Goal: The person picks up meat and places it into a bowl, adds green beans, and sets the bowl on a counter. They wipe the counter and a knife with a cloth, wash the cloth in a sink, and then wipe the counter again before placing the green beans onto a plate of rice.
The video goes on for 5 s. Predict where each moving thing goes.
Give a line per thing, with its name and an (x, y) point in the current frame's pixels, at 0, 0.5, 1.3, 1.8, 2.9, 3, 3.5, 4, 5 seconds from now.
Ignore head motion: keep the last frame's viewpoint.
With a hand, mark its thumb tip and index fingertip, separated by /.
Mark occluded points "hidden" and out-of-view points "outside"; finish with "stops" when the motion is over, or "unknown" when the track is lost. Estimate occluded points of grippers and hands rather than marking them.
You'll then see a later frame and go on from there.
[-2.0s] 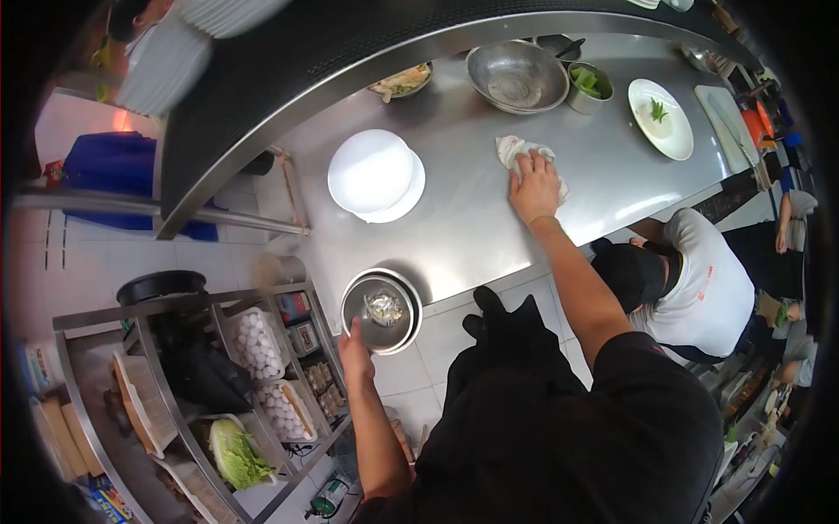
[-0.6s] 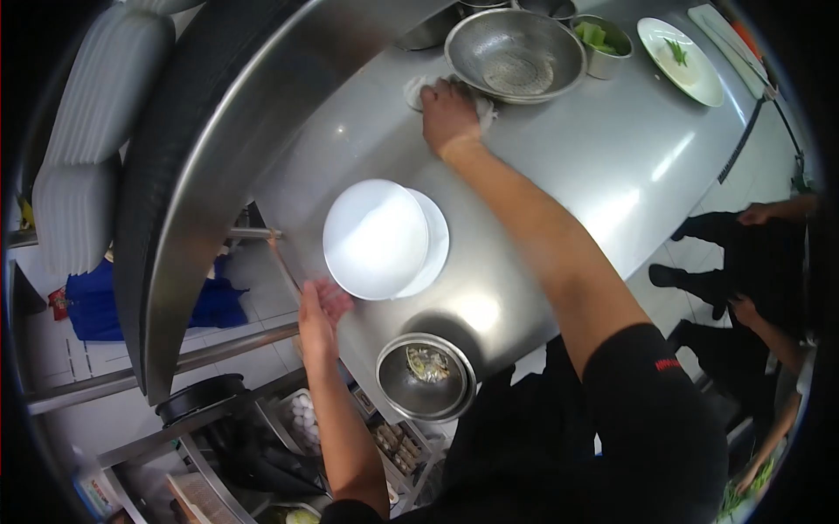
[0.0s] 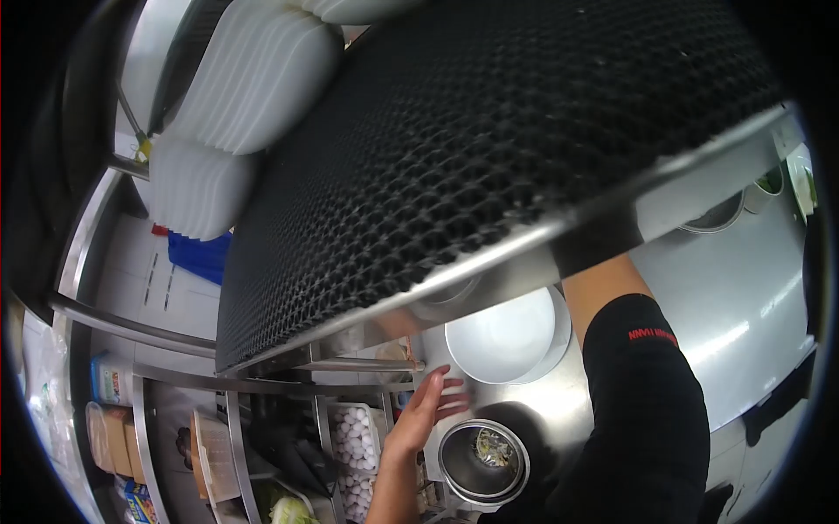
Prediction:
white wiping cloth: (568, 202) (544, 253) (571, 276) (588, 290) (702, 295) (702, 295) (702, 295) (702, 295) (550, 289)
stacked steel bowls with food scraps: (484, 461) (484, 461) (484, 461) (484, 461) (484, 461) (484, 461) (484, 461) (481, 429) (504, 514)
stacked white dishes: (506, 334) (505, 326) (501, 339) (506, 335) (476, 240) (479, 236) (470, 214) stops
empty small steel bowl: hidden hidden hidden hidden hidden hidden (569, 216) (526, 430) hidden
left hand: (435, 375)/(450, 372) (469, 350)/(471, 341) (467, 356)/(467, 341) (469, 358)/(473, 347) (433, 240)/(441, 234) (438, 230)/(447, 223) (453, 416)/(437, 382) (448, 433)/(450, 418) outside
right hand: (532, 171)/(525, 160) (535, 239)/(521, 229) (526, 213)/(513, 210) (586, 282)/(568, 288) (488, 191)/(497, 186) (495, 178)/(503, 175) (603, 256)/(603, 237) (576, 454)/(566, 432) (555, 286)/(560, 257)

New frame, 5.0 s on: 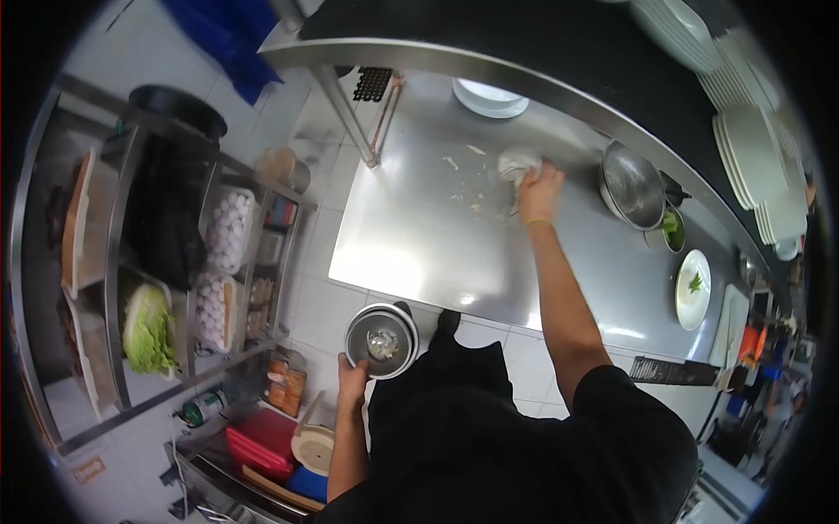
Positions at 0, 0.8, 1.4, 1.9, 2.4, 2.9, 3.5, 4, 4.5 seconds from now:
white wiping cloth: (520, 170) (432, 188) (459, 225) (459, 199) (502, 271) (556, 303) (704, 339) (707, 320) (700, 202)
stacked steel bowls with food scraps: (381, 341) (407, 319) (420, 320) (359, 323) (358, 336) (461, 301) (585, 272) stops
white plate of rice with green beans: (692, 290) (692, 290) (692, 290) (692, 290) (692, 290) (692, 290) (692, 290) (691, 289) (666, 320)
left hand: (366, 362)/(358, 352) (393, 335)/(384, 322) (404, 332)/(399, 320) (345, 344)/(339, 328) (336, 351)/(336, 336) (441, 318)/(444, 310) (609, 315)/(608, 313) (676, 297)/(672, 292) (644, 343)/(641, 335)
right hand: (532, 171)/(545, 159) (418, 194)/(401, 188) (467, 243)/(468, 222) (466, 204)/(476, 185) (506, 277)/(510, 265) (555, 316)/(565, 304) (702, 344)/(709, 342) (711, 323)/(717, 320) (706, 176)/(709, 171)

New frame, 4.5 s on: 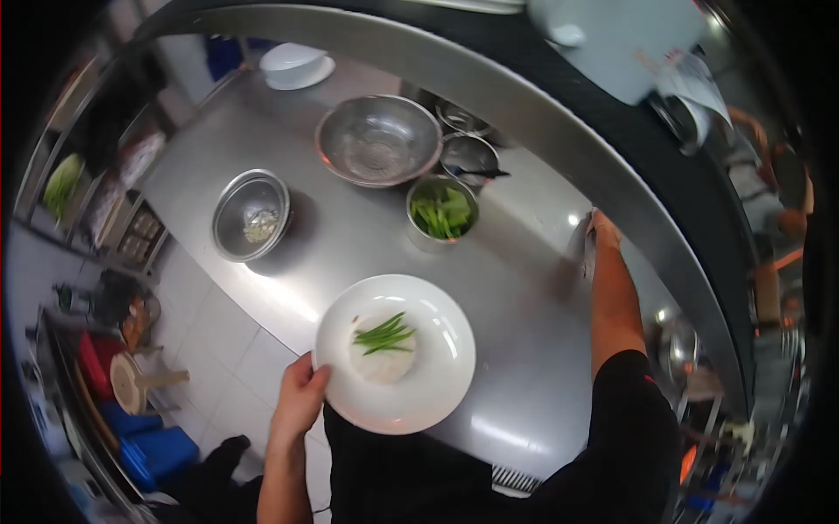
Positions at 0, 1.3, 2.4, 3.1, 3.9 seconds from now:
white wiping cloth: (591, 242) (508, 228) (557, 396) (569, 242) (440, 363)
stacked steel bowls with food scraps: (252, 216) (252, 216) (252, 216) (252, 216) (383, 448)
white plate of rice with green beans: (393, 354) (346, 359) (610, 316) (607, 334) (607, 334)
left hand: (327, 366)/(338, 357) (276, 390)/(285, 380) (583, 317)/(578, 314) (243, 243)/(230, 261) (358, 458)/(352, 450)
right hand: (602, 200)/(612, 199) (519, 231)/(513, 211) (550, 409)/(567, 391) (568, 222)/(579, 204) (445, 389)/(431, 370)

